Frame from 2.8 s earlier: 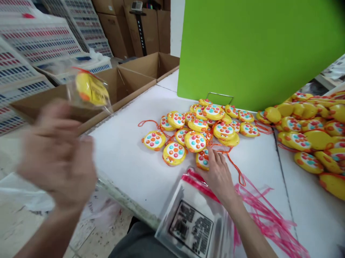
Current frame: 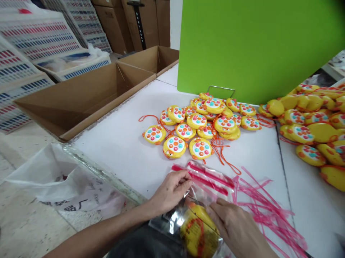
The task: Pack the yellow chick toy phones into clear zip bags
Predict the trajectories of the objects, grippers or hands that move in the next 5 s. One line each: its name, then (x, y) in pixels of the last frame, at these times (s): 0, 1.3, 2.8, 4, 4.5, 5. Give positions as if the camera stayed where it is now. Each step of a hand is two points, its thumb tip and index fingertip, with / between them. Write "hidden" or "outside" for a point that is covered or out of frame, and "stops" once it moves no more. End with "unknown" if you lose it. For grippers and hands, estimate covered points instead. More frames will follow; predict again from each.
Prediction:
yellow chick toy phone: (199, 229) (205, 216) hidden hidden hidden hidden
yellow chick toy phone: (201, 148) (201, 148) (198, 145) hidden (206, 194) (195, 226)
clear zip bag: (193, 219) (201, 212) hidden hidden hidden hidden
clear zip bag: hidden hidden (191, 207) (202, 222) (191, 217) (192, 217)
right hand: (211, 205)/(210, 215) (241, 203)/(239, 195) (203, 155)/(199, 139) unknown

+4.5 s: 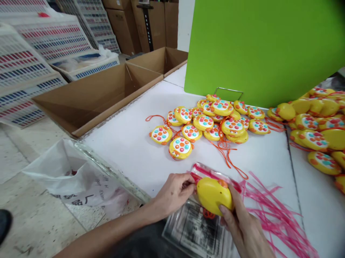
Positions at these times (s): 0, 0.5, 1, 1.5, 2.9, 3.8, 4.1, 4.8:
yellow chick toy phone: (214, 196) (204, 228) (206, 229) (210, 218) hidden hidden hidden hidden
yellow chick toy phone: (181, 148) (181, 148) (181, 148) (181, 148) (181, 148) (193, 174) (199, 166) (203, 165)
clear zip bag: (197, 219) (198, 219) (201, 218) (206, 212) hidden hidden hidden hidden
left hand: (196, 184)/(198, 187) (201, 185)/(202, 193) (196, 188)/(204, 194) (197, 184)/(201, 189) unknown
right hand: (225, 210)/(226, 185) (210, 197)/(206, 195) (228, 189)/(228, 190) (280, 209)/(276, 203) (187, 160)/(180, 142) (204, 165)/(198, 161) (208, 166)/(205, 161) (197, 166)/(206, 154)

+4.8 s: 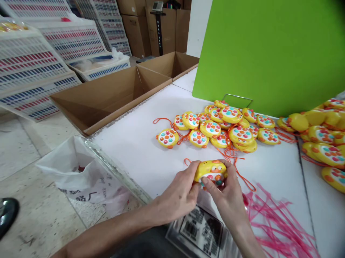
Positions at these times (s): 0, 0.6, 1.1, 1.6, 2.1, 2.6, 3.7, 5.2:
yellow chick toy phone: (211, 172) (224, 183) (236, 198) (245, 226) (227, 210) (212, 246) (215, 230) (153, 145)
clear zip bag: (202, 228) (202, 228) (215, 226) (213, 230) (211, 225) (212, 229) (220, 222) (151, 145)
left hand: (200, 184)/(205, 166) (212, 209)/(210, 208) (213, 209)/(211, 210) (215, 212)/(215, 213) (201, 189)/(204, 189) (212, 192)/(210, 199) (204, 191)/(207, 194) (134, 132)/(123, 131)
right hand: (206, 174)/(215, 162) (226, 189)/(225, 174) (246, 205)/(244, 188) (256, 232)/(242, 212) (238, 225)/(239, 203) (223, 217)/(221, 224) (289, 231)/(286, 224) unknown

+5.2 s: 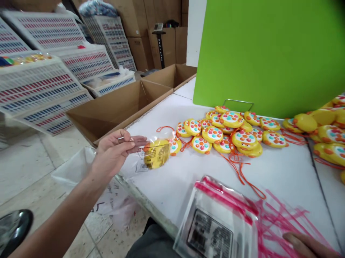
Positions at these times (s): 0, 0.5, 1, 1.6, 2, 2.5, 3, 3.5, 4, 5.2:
yellow chick toy phone: (156, 153) (115, 113) hidden hidden hidden hidden hidden hidden hidden hidden
yellow chick toy phone: (172, 146) (172, 146) (211, 177) (250, 203) (257, 211) (256, 220) (250, 243) (232, 210) (230, 216) (230, 222)
clear zip bag: (153, 153) (114, 111) hidden hidden hidden hidden hidden hidden hidden hidden
clear zip bag: (218, 226) (218, 226) (218, 226) (224, 233) (217, 230) (219, 238) (214, 244) (213, 237) (211, 241) (205, 238)
left hand: (137, 142)/(128, 142) (160, 142)/(156, 129) (217, 190)/(212, 166) (221, 221)/(221, 220) (195, 166)/(190, 147) (218, 217)/(219, 216) (221, 217)/(223, 218) (201, 198)/(207, 199) (203, 195)/(207, 195) (210, 198)/(211, 205)

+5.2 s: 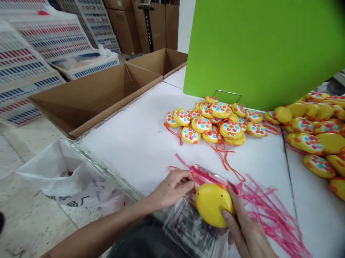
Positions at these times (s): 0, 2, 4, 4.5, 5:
yellow chick toy phone: (215, 205) (207, 225) (155, 129) hidden hidden
yellow chick toy phone: (230, 129) (230, 129) (230, 129) (235, 127) (219, 151)
clear zip bag: (191, 222) (206, 217) (156, 124) hidden hidden
left hand: (198, 185)/(198, 192) (194, 187)/(196, 190) (146, 130)/(139, 131) (208, 146)/(211, 149) (220, 150)/(219, 139)
right hand: (229, 216)/(224, 191) (286, 230)/(285, 219) (246, 152)/(249, 146) (234, 135)/(236, 126) (241, 152)/(232, 145)

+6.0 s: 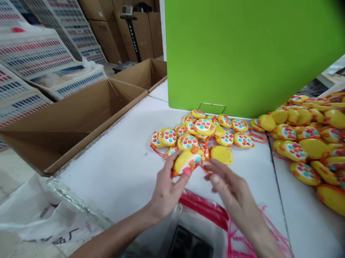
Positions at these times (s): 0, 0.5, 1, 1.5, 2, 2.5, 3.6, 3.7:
yellow chick toy phone: (188, 161) (220, 197) (224, 238) (219, 211) (212, 219) (196, 255) (201, 249) (200, 248)
clear zip bag: (198, 229) (205, 242) (205, 255) (204, 249) (190, 244) (193, 243) (199, 239) (199, 238)
left hand: (193, 175)/(187, 155) (201, 229)/(205, 220) (199, 229)/(204, 217) (204, 234)/(203, 230) (184, 204)/(185, 207) (195, 206)/(195, 210) (191, 207)/(190, 209) (191, 208)/(190, 209)
right hand: (206, 174)/(206, 159) (224, 202)/(221, 187) (234, 241)/(230, 220) (222, 228)/(226, 205) (220, 232)/(221, 208) (201, 223)/(202, 225) (245, 232)/(242, 227) (219, 222)/(218, 221)

